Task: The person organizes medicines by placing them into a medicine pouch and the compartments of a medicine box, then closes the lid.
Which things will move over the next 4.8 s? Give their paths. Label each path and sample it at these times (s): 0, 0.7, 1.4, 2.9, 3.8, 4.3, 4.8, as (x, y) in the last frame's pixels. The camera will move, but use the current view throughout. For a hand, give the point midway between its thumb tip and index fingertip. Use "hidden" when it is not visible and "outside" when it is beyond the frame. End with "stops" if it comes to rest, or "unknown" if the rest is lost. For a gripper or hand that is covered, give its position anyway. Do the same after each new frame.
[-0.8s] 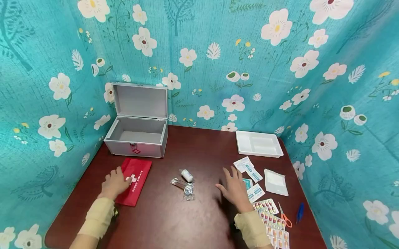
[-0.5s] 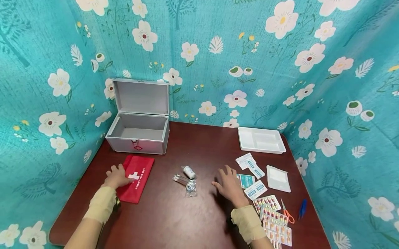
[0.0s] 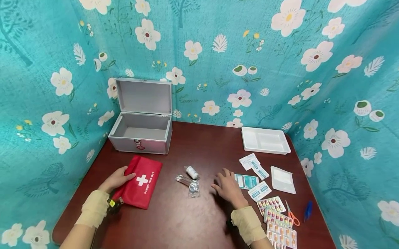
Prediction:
red first aid pouch: (141, 181) (147, 183) (150, 182) (155, 182) stops
white bandage roll: (192, 172) (192, 172) (188, 166) (161, 166) stops
left hand: (136, 174) (148, 173) (150, 174) (156, 171) stops
right hand: (217, 181) (199, 173) (193, 168) (164, 170) (165, 165) stops

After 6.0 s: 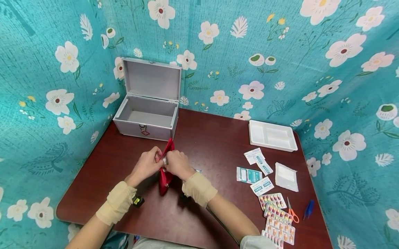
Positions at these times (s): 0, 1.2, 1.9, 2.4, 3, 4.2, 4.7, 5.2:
tape roll in clear wrapper: (197, 181) (197, 181) (199, 180) (203, 178) (197, 165) (171, 155) hidden hidden
packet of cotton swabs: (196, 171) (196, 171) (196, 171) (196, 171) (196, 171) (196, 171) (196, 171) (184, 168)
right hand: (170, 164) (193, 159) (203, 178) (205, 176) (200, 162) (174, 154) (186, 150) (189, 161)

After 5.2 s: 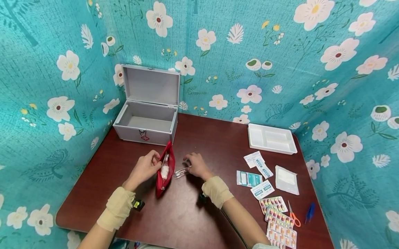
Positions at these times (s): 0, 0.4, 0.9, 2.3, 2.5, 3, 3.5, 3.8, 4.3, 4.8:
red first aid pouch: (166, 170) (165, 170) (165, 170) (164, 172) (164, 172) (165, 172) (164, 169) (165, 170) (169, 169) (174, 166)
packet of cotton swabs: (182, 172) (183, 170) (191, 168) (169, 166) (169, 168) (166, 166) (164, 168) (164, 168) hidden hidden
left hand: (163, 161) (162, 161) (162, 161) (164, 162) (164, 162) (163, 161) (162, 161) (162, 163) (166, 183) (167, 184)
right hand: (188, 165) (191, 171) (197, 174) (173, 161) (172, 161) (170, 162) (175, 164) (173, 181) (166, 196) (168, 192)

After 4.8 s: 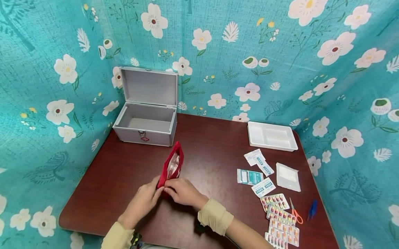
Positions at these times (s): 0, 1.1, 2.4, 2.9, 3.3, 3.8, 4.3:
red first aid pouch: (173, 165) (162, 171) (163, 141) (156, 121) (148, 116) (147, 118) (151, 125)
left hand: (166, 184) (142, 172) (145, 138) (139, 113) (134, 110) (135, 112) (140, 112)
right hand: (167, 191) (188, 161) (187, 140) (179, 121) (172, 114) (167, 119) (168, 118)

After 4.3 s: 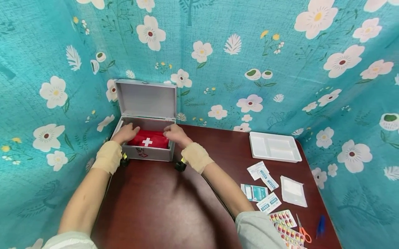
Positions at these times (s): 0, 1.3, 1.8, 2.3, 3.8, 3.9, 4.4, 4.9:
white compartment tray: (275, 147) (275, 147) (273, 145) (248, 141) (211, 183) stops
white gauze pad packet: (294, 192) (294, 192) (294, 192) (294, 192) (294, 188) (294, 188) (293, 183) (271, 166)
left hand: (137, 126) (247, 146) (254, 147) (227, 144) (182, 185) stops
right hand: (167, 133) (307, 154) (302, 154) (271, 147) (307, 187) (307, 189) (309, 186) (283, 164)

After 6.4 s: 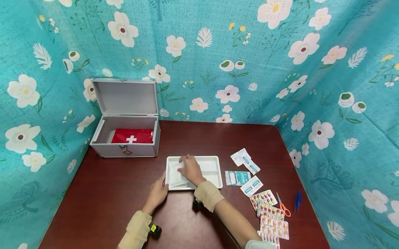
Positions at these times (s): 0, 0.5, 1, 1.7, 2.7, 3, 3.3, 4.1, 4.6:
white and blue wipe packet: (251, 164) (251, 164) (251, 164) (251, 164) (249, 164) (249, 163) (252, 158) (203, 161) (179, 169)
right hand: (181, 166) (181, 173) (179, 178) (201, 163) (253, 164) (256, 163) (258, 157) (210, 159) (185, 163)

